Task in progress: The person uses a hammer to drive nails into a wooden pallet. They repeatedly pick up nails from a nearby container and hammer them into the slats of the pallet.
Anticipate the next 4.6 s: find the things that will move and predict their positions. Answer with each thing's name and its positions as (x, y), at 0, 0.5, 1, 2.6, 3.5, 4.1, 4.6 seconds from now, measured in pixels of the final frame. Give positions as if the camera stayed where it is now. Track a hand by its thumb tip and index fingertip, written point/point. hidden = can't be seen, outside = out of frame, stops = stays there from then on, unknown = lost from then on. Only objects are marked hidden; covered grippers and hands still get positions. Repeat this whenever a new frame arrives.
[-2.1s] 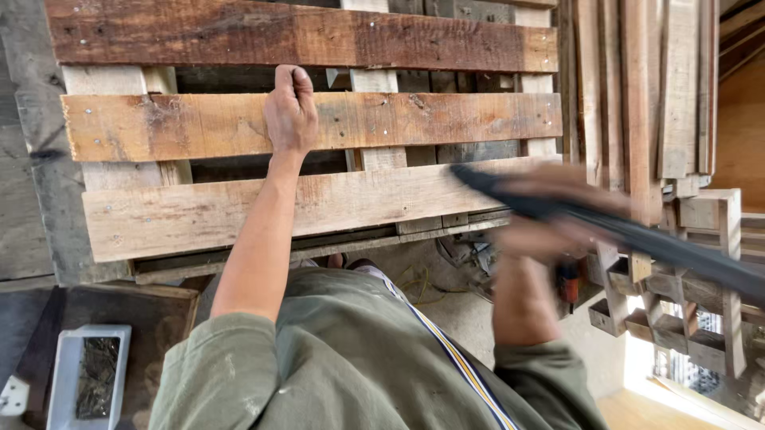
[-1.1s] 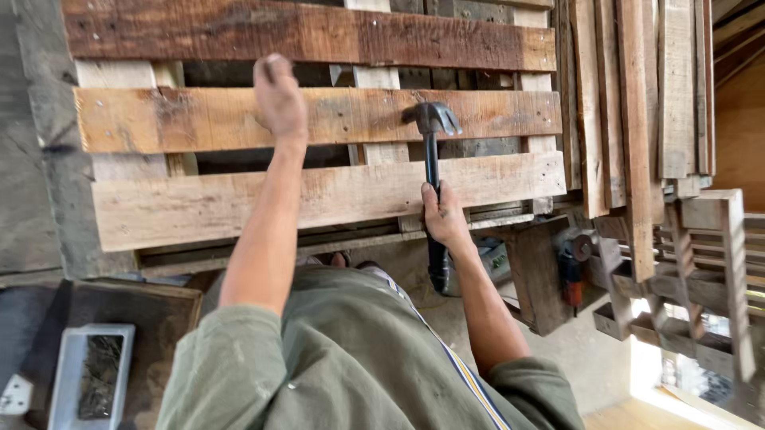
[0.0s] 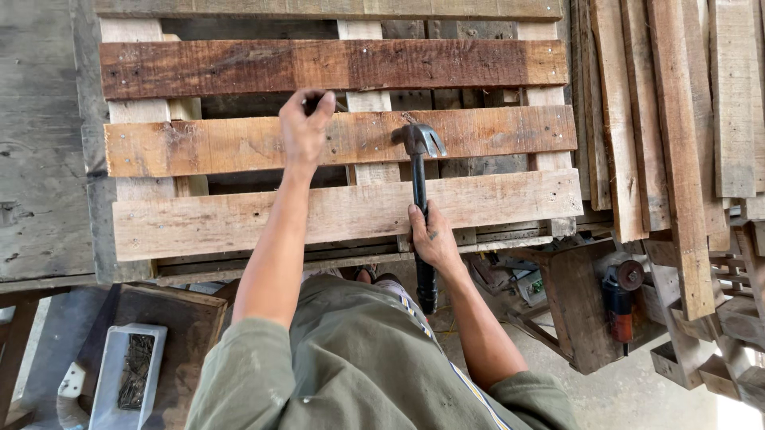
black-handled claw hammer: (420, 201) (423, 194) (399, 113) (409, 121) (575, 71) (560, 52) (409, 132)
small bunch of nails: (313, 104) (354, 67) hidden hidden (288, 43) (287, 47) (302, 34)
left hand: (335, 96)/(332, 98) (369, 64)/(366, 61) (370, 72)/(372, 70) (286, 44)/(286, 49) (286, 38)/(282, 43) (288, 39)/(281, 40) (295, 11)/(297, 13)
right hand: (411, 207)/(413, 219) (417, 198)/(416, 208) (391, 120)/(396, 137) (414, 130)/(417, 134) (506, 84)/(494, 73) (465, 100)/(453, 100) (402, 136)/(412, 148)

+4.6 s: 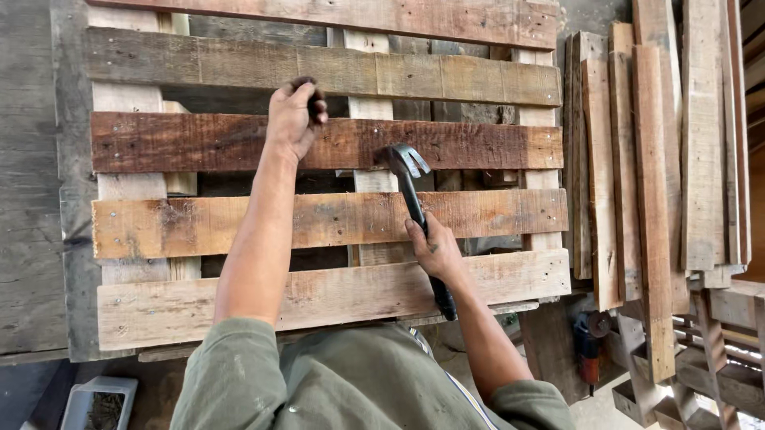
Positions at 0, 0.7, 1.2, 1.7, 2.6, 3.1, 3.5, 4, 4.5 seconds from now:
black-handled claw hammer: (416, 217) (417, 215) (478, 114) (548, 88) (417, 145) (401, 136) (582, 191) (632, 173) (455, 109)
small bunch of nails: (314, 105) (358, 74) (364, 77) (327, 56) hidden hidden hidden hidden hidden
left hand: (310, 83)/(312, 84) (371, 69)/(370, 66) (371, 77)/(371, 75) (336, 61)/(335, 50) (284, 59)/(280, 32) (282, 53)/(279, 32) (284, 55)/(280, 36) (286, 59)/(283, 35) (285, 46)/(282, 30)
right hand: (410, 223)/(417, 232) (409, 220)/(416, 233) (449, 143)/(438, 146) (503, 138)/(487, 129) (413, 136)/(414, 149) (399, 142)/(402, 154) (541, 177)/(519, 138) (605, 169)/(605, 125) (445, 140)/(437, 144)

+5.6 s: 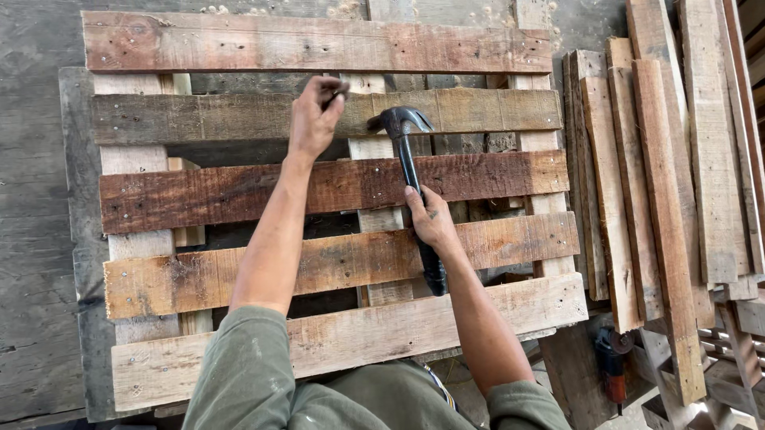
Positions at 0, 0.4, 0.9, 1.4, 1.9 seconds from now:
black-handled claw hammer: (411, 185) (412, 183) (430, 175) (407, 143) (413, 142)
small bunch of nails: (335, 92) (356, 83) (358, 85) hidden hidden
left hand: (347, 94)/(343, 82) (374, 82)/(374, 75) (370, 85)/(370, 81) (370, 92)/(371, 89) (295, 81)/(264, 46)
right hand: (407, 187)/(410, 203) (410, 186)/(410, 204) (429, 181)/(421, 192) (401, 143)/(404, 159) (419, 134)/(415, 150)

